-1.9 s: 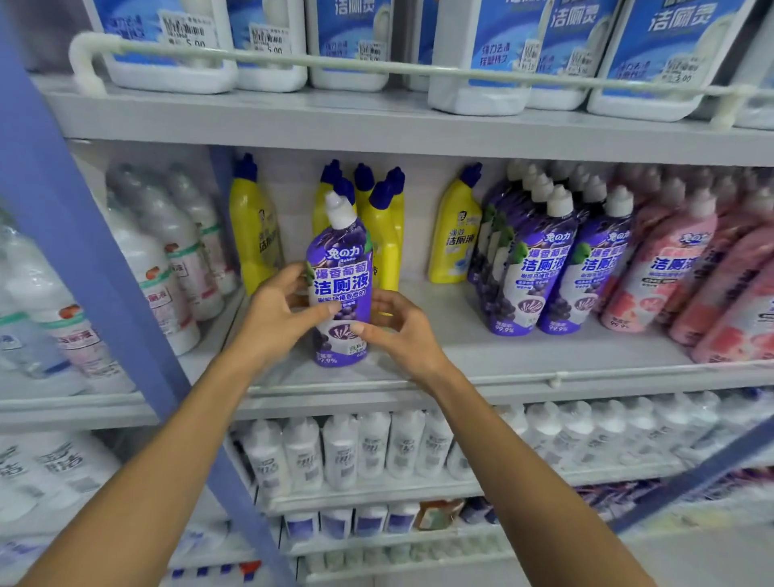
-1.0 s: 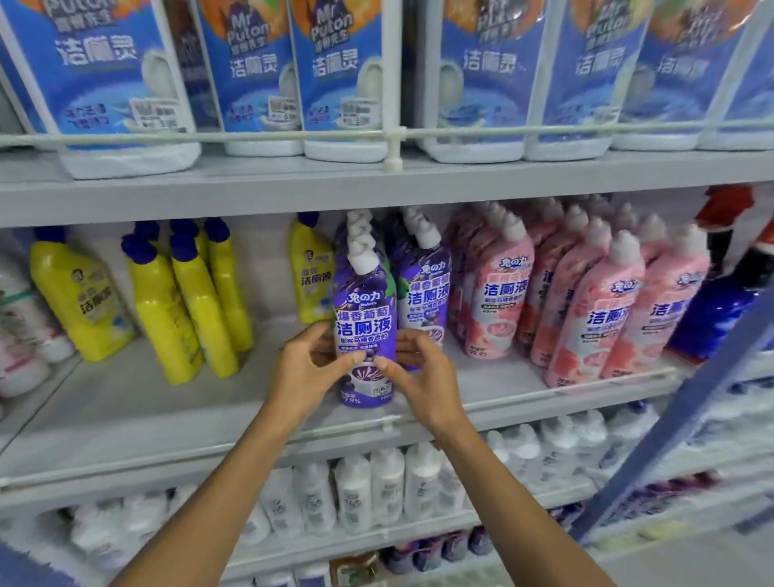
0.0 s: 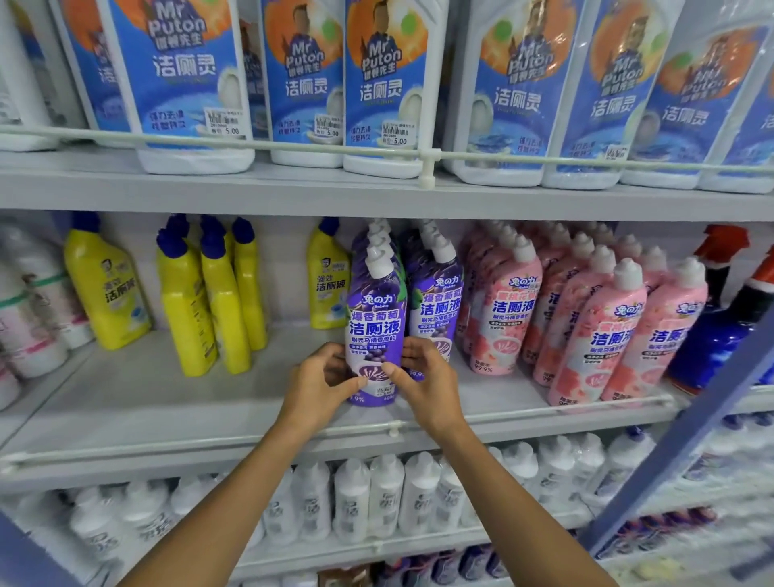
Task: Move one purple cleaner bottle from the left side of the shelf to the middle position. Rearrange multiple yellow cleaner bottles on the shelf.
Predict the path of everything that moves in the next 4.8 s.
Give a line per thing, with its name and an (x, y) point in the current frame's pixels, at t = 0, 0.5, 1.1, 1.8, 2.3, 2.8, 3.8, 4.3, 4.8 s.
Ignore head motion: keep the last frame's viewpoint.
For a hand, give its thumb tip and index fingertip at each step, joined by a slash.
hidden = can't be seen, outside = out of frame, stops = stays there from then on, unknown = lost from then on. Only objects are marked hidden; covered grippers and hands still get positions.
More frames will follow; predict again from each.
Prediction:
yellow cleaner bottle: (186, 306) (186, 306) (186, 306) (171, 305) (135, 311) outside outside stops
yellow cleaner bottle: (225, 305) (225, 305) (225, 305) (216, 306) (198, 311) (84, 315) (59, 265) stops
yellow cleaner bottle: (181, 232) (181, 232) (181, 232) (181, 232) (181, 232) (181, 232) (186, 287) (194, 297) (149, 322)
yellow cleaner bottle: (216, 232) (216, 232) (216, 232) (216, 232) (216, 232) (216, 232) (216, 232) (221, 293) (186, 313)
yellow cleaner bottle: (249, 284) (249, 284) (249, 284) (249, 284) (249, 284) (249, 284) (245, 291) (249, 292) (226, 309)
left hand: (366, 381)/(355, 360) (360, 383)/(343, 358) (227, 388)/(205, 333) (201, 328)/(175, 295) (163, 327)/(143, 301) (60, 336)/(19, 319) (200, 275)/(163, 249) (199, 289)/(180, 276) (154, 327)/(125, 308)
right hand: (387, 366)/(403, 347) (386, 370)/(402, 348) (287, 389)/(320, 329) (203, 324)/(234, 290) (186, 325)/(213, 295) (73, 334)/(102, 304) (224, 287)/(255, 255) (235, 298)/(249, 267) (215, 325)/(227, 291)

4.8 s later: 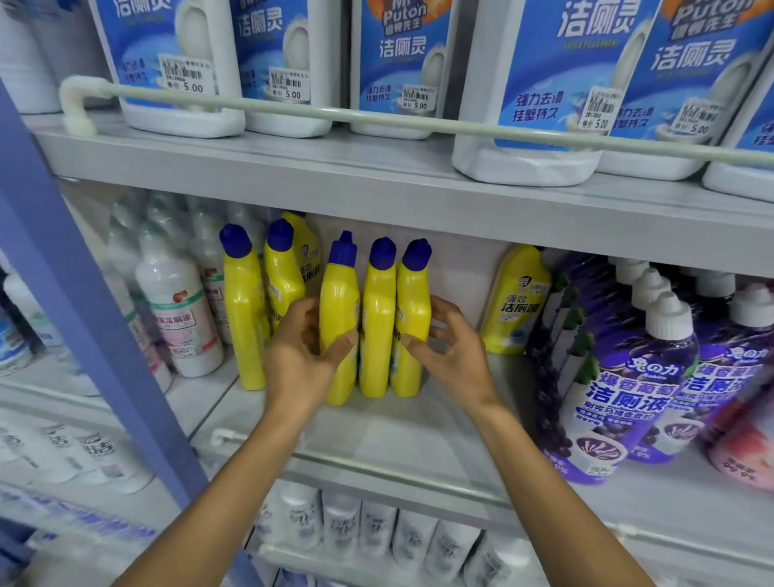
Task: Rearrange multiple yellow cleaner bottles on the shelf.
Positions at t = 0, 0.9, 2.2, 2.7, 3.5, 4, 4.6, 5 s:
yellow cleaner bottle: (339, 318) (269, 333) (270, 329) stops
yellow cleaner bottle: (377, 318) (356, 326) (374, 311) (369, 287) (371, 284) (369, 285) (356, 285) (356, 285)
yellow cleaner bottle: (411, 318) (386, 326) (436, 318) (428, 297) (425, 290) (424, 292) (357, 290) (357, 290)
left hand: (354, 332)/(330, 306) (272, 344)/(245, 303) (388, 365)/(361, 314) (376, 337)/(349, 320) (377, 331)/(361, 308) (379, 332)/(363, 307) (298, 325)/(263, 289) (280, 331)/(236, 299)
right hand: (406, 338)/(422, 301) (387, 348)/(399, 311) (441, 356)/(447, 324) (431, 332)/(440, 311) (426, 336)/(437, 315) (425, 337)/(439, 313) (477, 279)/(520, 255) (496, 286)/(541, 263)

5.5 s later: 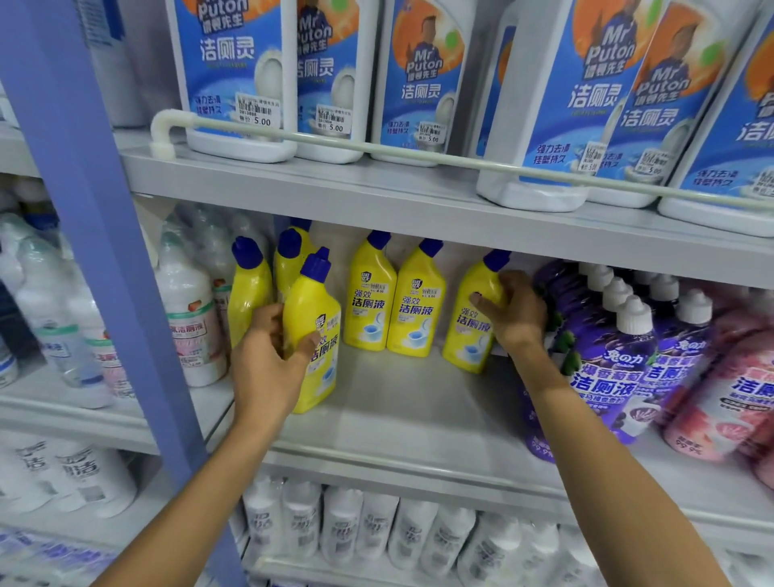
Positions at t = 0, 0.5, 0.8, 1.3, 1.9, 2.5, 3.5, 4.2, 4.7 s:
yellow cleaner bottle: (249, 290) (249, 290) (249, 290) (249, 290) (249, 290) (249, 290) (266, 320) (356, 327) (364, 316)
yellow cleaner bottle: (287, 266) (287, 266) (287, 266) (287, 266) (287, 266) (287, 266) (309, 315) (410, 333) (418, 323)
yellow cleaner bottle: (311, 335) (372, 325) (374, 317) (375, 308) (378, 301) (379, 282) stops
yellow cleaner bottle: (475, 315) (432, 333) (432, 328) (426, 315) (428, 306) (424, 293) stops
left hand: (318, 331)/(295, 311) (370, 346)/(355, 323) (365, 343)/(354, 321) (367, 335)/(351, 317) (372, 334)/(351, 314) (328, 348)/(302, 315) (289, 346)/(260, 322) (372, 368)/(345, 337) (370, 358)/(339, 337)
right hand: (469, 298)/(496, 283) (430, 349)/(450, 324) (428, 347)/(444, 331) (421, 344)/(439, 331) (421, 334)/(436, 320) (410, 368)/(433, 335) (308, 341)/(320, 310) (423, 365)/(425, 325) (424, 348)/(438, 323)

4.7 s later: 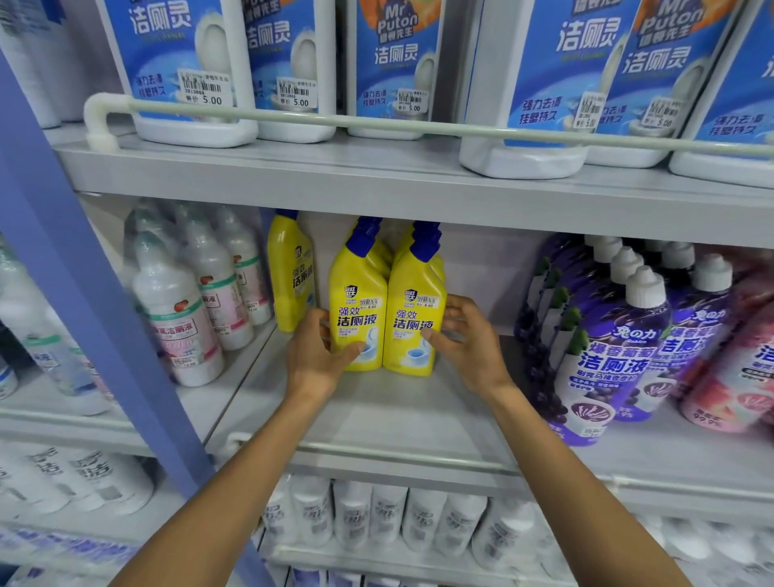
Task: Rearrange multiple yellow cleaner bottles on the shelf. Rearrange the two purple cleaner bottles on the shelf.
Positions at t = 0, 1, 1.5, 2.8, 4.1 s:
yellow cleaner bottle: (290, 272) (290, 284) (310, 336) (356, 320) (382, 335)
yellow cleaner bottle: (415, 309) (415, 309) (415, 308) (419, 306) (442, 319)
left hand: (368, 347)/(335, 328) (300, 275)/(285, 260) (305, 349)/(294, 325) (342, 349)/(327, 331) (625, 402)/(587, 344)
right hand: (423, 334)/(437, 307) (425, 333)/(435, 309) (426, 334)/(436, 311) (433, 352)/(451, 324) (722, 381)/(741, 326)

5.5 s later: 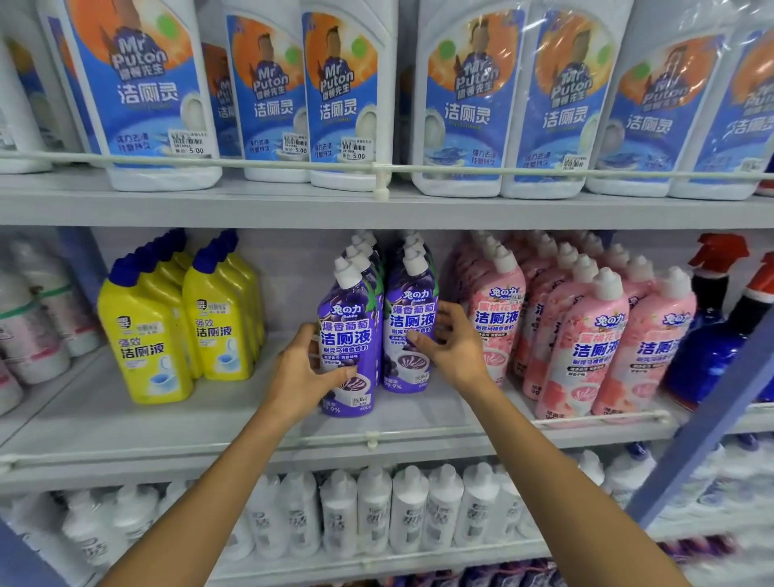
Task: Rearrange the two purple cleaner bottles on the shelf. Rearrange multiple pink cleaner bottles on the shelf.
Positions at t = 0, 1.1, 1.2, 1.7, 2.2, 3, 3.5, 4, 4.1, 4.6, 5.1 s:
purple cleaner bottle: (347, 345) (359, 344) (360, 344) (357, 344) (357, 343) (380, 344) stops
purple cleaner bottle: (410, 324) (415, 324) (415, 324) (414, 323) (415, 324) (442, 319) stops
pink cleaner bottle: (584, 349) (584, 349) (584, 349) (584, 349) (584, 349) (584, 349) (585, 349) (557, 352) (528, 350) (506, 343) (507, 342)
pink cleaner bottle: (649, 345) (649, 345) (649, 345) (649, 345) (649, 345) (649, 345) (650, 346) (620, 348) (614, 350) stops
left hand: (356, 371)/(331, 336) (368, 369)/(347, 350) (367, 371)/(346, 352) (365, 373)/(341, 353) (363, 373)/(341, 354) (521, 420)/(476, 357) (595, 386)/(559, 347) (553, 376)/(536, 348) (527, 373)/(511, 346) (505, 359)/(491, 331) (508, 359)/(486, 324)
right hand: (411, 336)/(432, 311) (419, 334)/(438, 311) (420, 335)/(438, 311) (422, 337)/(437, 314) (423, 343)/(441, 317) (638, 412)/(638, 341) (670, 359)/(699, 315) (621, 362)/(653, 329) (614, 360)/(648, 329) (608, 358)/(646, 329) (616, 360)/(646, 330)

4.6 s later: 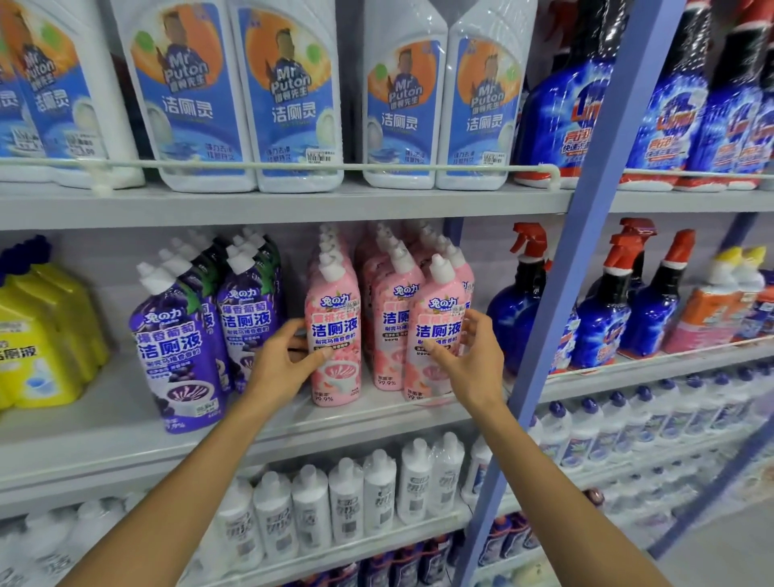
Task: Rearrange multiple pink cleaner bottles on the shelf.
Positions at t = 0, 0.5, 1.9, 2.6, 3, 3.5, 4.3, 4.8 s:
left hand: (332, 352)/(320, 326) (335, 353)/(322, 319) (337, 361)/(322, 343) (338, 360)/(326, 341) (340, 350)/(326, 332) (352, 276)/(345, 257) (346, 310)/(332, 288) (348, 309)/(331, 284)
right hand: (425, 343)/(460, 312) (433, 343)/(463, 313) (431, 347)/(459, 316) (447, 351)/(464, 318) (456, 336)/(472, 304) (457, 259)/(459, 246) (451, 259)/(448, 252) (451, 258)/(448, 253)

